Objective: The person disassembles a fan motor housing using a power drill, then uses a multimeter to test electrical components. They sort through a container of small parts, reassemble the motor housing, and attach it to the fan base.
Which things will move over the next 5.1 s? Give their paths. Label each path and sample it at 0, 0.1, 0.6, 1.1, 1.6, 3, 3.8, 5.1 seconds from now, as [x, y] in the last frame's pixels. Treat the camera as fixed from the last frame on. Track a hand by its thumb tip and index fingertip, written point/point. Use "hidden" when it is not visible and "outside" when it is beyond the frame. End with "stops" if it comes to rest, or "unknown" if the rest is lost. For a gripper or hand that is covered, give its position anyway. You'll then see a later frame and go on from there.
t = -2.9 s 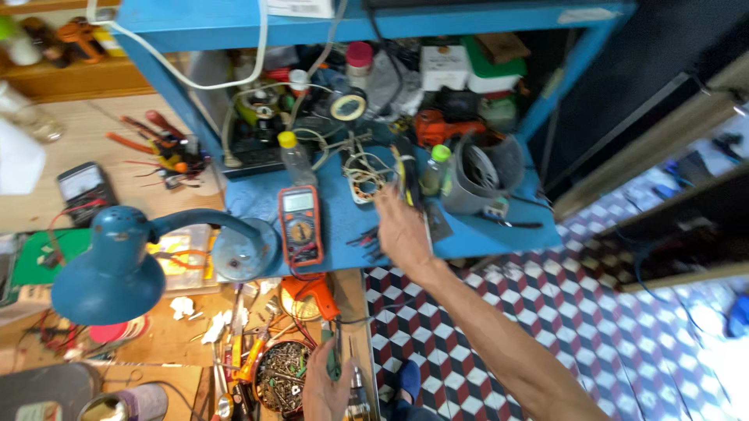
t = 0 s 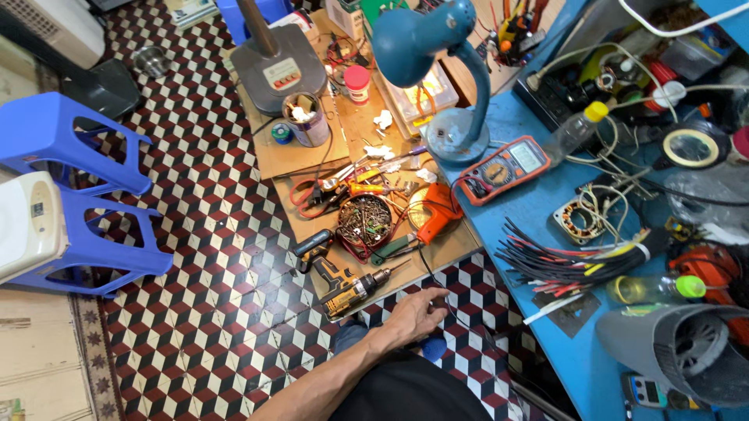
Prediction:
copper-wound motor stator: hidden hidden [352, 257] [219, 262] [223, 214] [301, 180] [292, 173] [292, 173]
black fan power cord: hidden hidden [255, 134] [255, 134] [255, 134] [250, 142] [247, 68] outside
left hand: [444, 312]/[445, 292] [441, 308]/[442, 290] [303, 275]/[319, 254] [209, 291]/[189, 234] [219, 219]/[229, 207] [245, 109]/[245, 105] [227, 71]/[234, 78] [210, 37]/[217, 26]

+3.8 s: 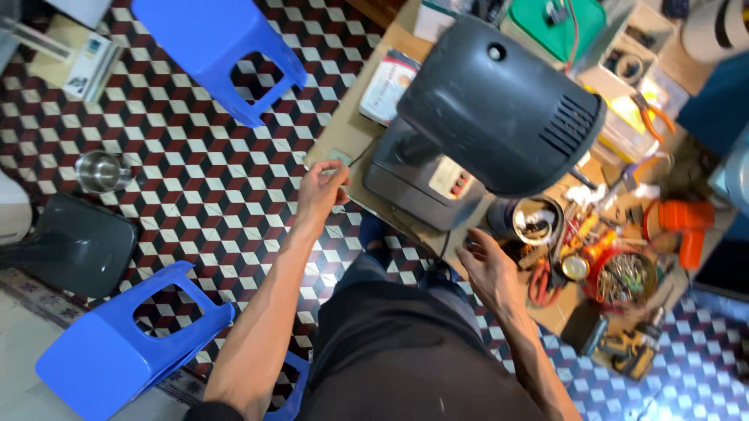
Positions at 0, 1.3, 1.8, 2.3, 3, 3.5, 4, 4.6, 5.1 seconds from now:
black fan power cord: [365, 152] [695, 148] outside [468, 218] hidden hidden [497, 151] [587, 150] [564, 100]
left hand: [348, 173]/[341, 169] [440, 194]/[437, 171] [541, 169]/[573, 78] [536, 151]/[561, 94] [513, 127]/[548, 89] [536, 130]/[559, 97] [542, 130]/[566, 96] [552, 122]/[574, 61] [561, 105]/[571, 86]
right hand: [459, 252]/[471, 231] outside outside [494, 119]/[483, 124] [534, 170]/[513, 165] [508, 95]/[496, 93] [464, 216]/[464, 202] [564, 53]/[556, 45] [626, 131]/[606, 114]

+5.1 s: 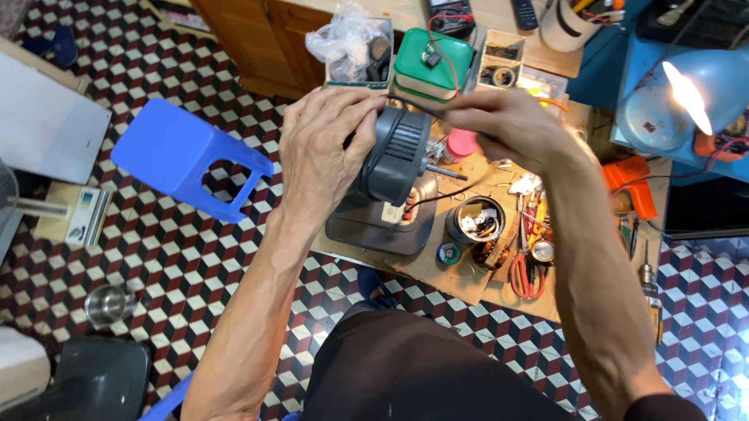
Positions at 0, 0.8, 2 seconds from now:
black fan power cord: [404, 111] [377, 142] [361, 147]
left hand: [374, 114]/[377, 100] [373, 110]/[375, 95] [364, 101]/[363, 83]
right hand: [456, 118]/[446, 111] [413, 194]/[410, 191] [324, 249]/[319, 223]

